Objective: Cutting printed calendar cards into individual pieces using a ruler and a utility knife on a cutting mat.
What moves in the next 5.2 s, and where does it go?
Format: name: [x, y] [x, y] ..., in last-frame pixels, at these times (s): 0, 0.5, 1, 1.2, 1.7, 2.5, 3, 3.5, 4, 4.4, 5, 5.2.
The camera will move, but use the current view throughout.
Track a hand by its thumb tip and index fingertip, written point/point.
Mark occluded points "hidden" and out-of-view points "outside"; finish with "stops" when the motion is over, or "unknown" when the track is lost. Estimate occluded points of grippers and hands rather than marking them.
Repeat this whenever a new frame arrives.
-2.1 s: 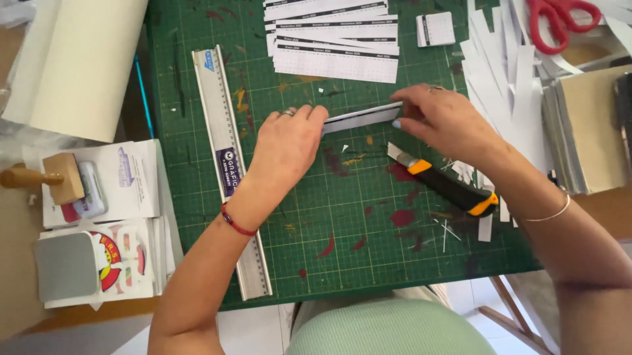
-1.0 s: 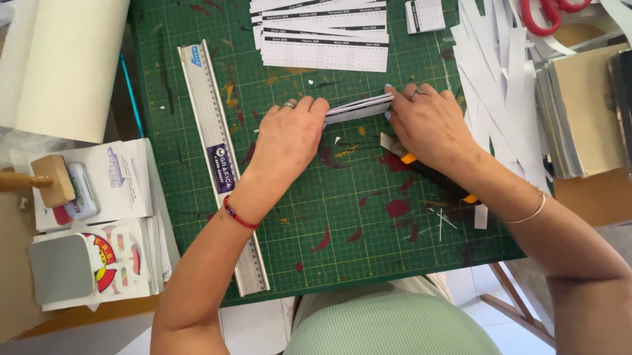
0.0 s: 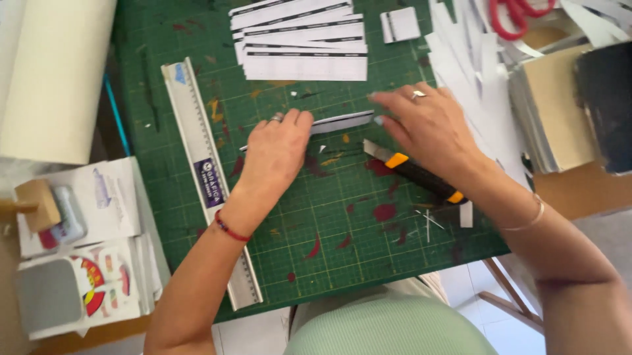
stack of printed calendar strips: [312, 128] [310, 124] [310, 126] [309, 124] [308, 123] [315, 130] [315, 131] [319, 164] [324, 175] [326, 182] [325, 179] [320, 169]
black and orange utility knife: [419, 175] [419, 175] [419, 175] [416, 172] [474, 134] [489, 141] stops
left hand: [300, 131]/[303, 130] [289, 126]/[296, 135] [289, 128]/[296, 133] [292, 127]/[296, 133] [302, 130]/[296, 130] [303, 134]/[305, 134] [299, 132]/[304, 133] [308, 167]/[305, 160] [289, 178]/[289, 168] [267, 183]/[266, 193] [256, 186]/[238, 170] [240, 193]/[189, 169]
right hand: [386, 117]/[383, 101] [587, 111]/outside unknown

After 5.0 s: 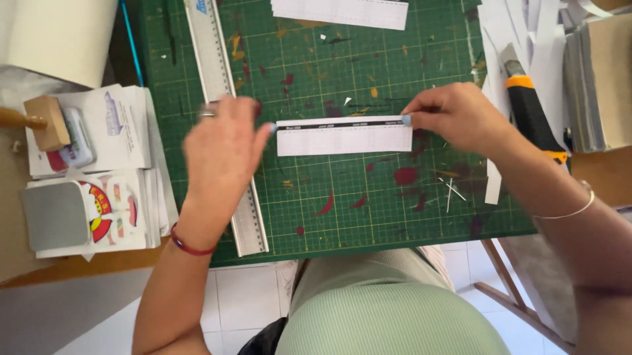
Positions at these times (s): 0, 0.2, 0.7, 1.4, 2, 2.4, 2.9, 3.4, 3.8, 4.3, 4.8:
stack of printed calendar strips: [345, 136] [340, 125] [325, 119] [324, 119] [337, 109] [333, 100] [329, 101] [328, 100] [327, 102] [326, 106] [320, 121]
left hand: [273, 133]/[256, 113] [255, 140]/[204, 107] [237, 137]/[190, 107] [257, 145]/[205, 113] [266, 130]/[245, 103] [267, 111]/[271, 124] [259, 119]/[269, 125] [262, 118]/[271, 123] [259, 119]/[266, 131] [255, 123]/[261, 140] [252, 144]/[252, 164]
right hand: [409, 122]/[406, 119] [407, 112]/[403, 111] [385, 97]/[383, 100] [384, 93]/[382, 94] [408, 93]/[402, 92] [410, 82]/[405, 81] [398, 92]/[393, 82] [399, 92]/[394, 83] [399, 91]/[395, 84] [398, 91]/[392, 88] [387, 100]/[386, 103]

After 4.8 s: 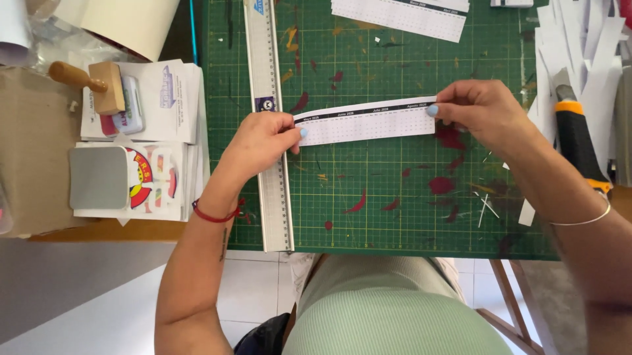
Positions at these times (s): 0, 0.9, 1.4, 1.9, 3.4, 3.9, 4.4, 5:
stack of printed calendar strips: [365, 121] [364, 106] [364, 103] [363, 105] [309, 131] stops
metal ruler with purple label: [268, 120] [268, 120] [268, 120] [268, 120] [306, 115] [315, 117] stops
left hand: [295, 135]/[293, 154] [295, 116]/[296, 126] [294, 115]/[297, 124] [294, 116]/[293, 129] [325, 127]/[292, 85] [334, 130]/[306, 95] [339, 129]/[310, 96] [298, 156]/[290, 113]
right hand: [434, 110]/[433, 113] [437, 102]/[434, 97] [436, 101]/[433, 96] [437, 99]/[435, 96] [370, 109]/[372, 117] stops

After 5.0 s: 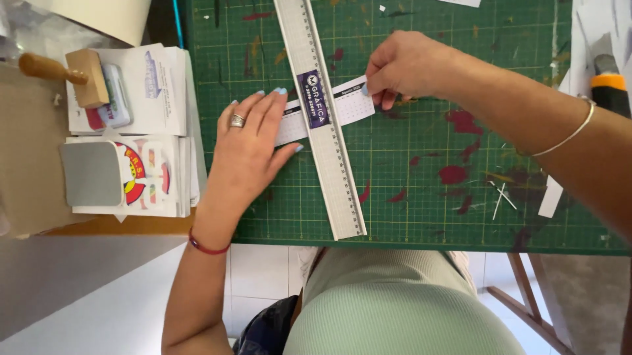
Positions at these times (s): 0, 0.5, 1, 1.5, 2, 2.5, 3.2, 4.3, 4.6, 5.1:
left hand: [296, 144]/[284, 98] [288, 136]/[284, 99] [296, 143]/[302, 105] [317, 162]/[314, 111] [308, 160]/[314, 109] [307, 162]/[313, 109] [308, 161]/[313, 107] [335, 149]/[320, 103] stops
right hand: [372, 88]/[373, 98] [374, 89]/[374, 98] [372, 89]/[373, 98] [370, 90]/[373, 100] [370, 91]/[374, 100] [370, 90]/[374, 100] [370, 91]/[374, 100] [380, 91]/[368, 80] [376, 125]/[357, 75] [373, 114]/[364, 82]

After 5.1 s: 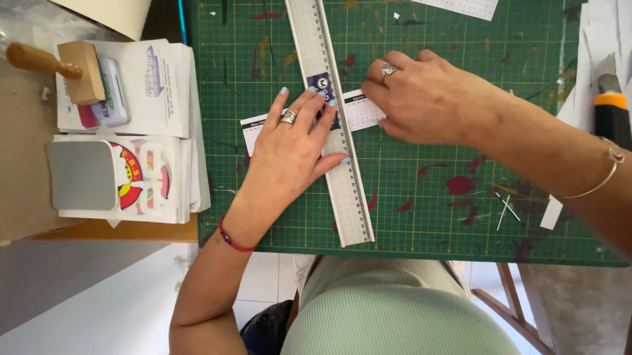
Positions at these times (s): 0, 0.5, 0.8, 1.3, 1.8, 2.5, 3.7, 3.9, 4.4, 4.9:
left hand: [343, 156]/[330, 109] [345, 157]/[330, 108] [344, 157]/[330, 106] [257, 155]/[247, 116] [274, 145]/[281, 115] [274, 142]/[285, 129] [283, 150]/[297, 126] [322, 153]/[304, 121] [325, 149]/[305, 121] [320, 152]/[303, 123]
right hand: [382, 121]/[375, 88] [374, 126]/[362, 85] [371, 122]/[367, 91] [373, 126]/[361, 90] [372, 127]/[361, 89] [372, 114]/[361, 90] [360, 123]/[360, 105] [373, 119]/[359, 110] [379, 126]/[370, 123] [353, 137]/[369, 127]

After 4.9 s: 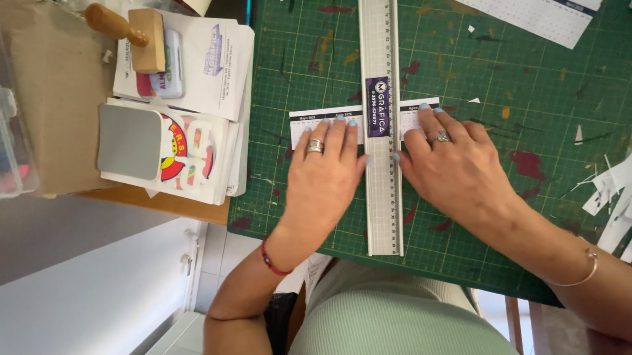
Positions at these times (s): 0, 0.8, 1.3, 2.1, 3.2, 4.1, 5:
left hand: [362, 158]/[353, 127] [275, 146]/[298, 128] [284, 194]/[272, 200] [303, 150]/[310, 131] [363, 132]/[378, 97] [358, 130]/[368, 83] [358, 132]/[373, 86]
right hand: [400, 149]/[420, 142] [401, 149]/[420, 139] [400, 149]/[419, 140] [410, 142]/[422, 133] [435, 144]/[413, 127] [388, 167]/[418, 154] [395, 163]/[422, 158]

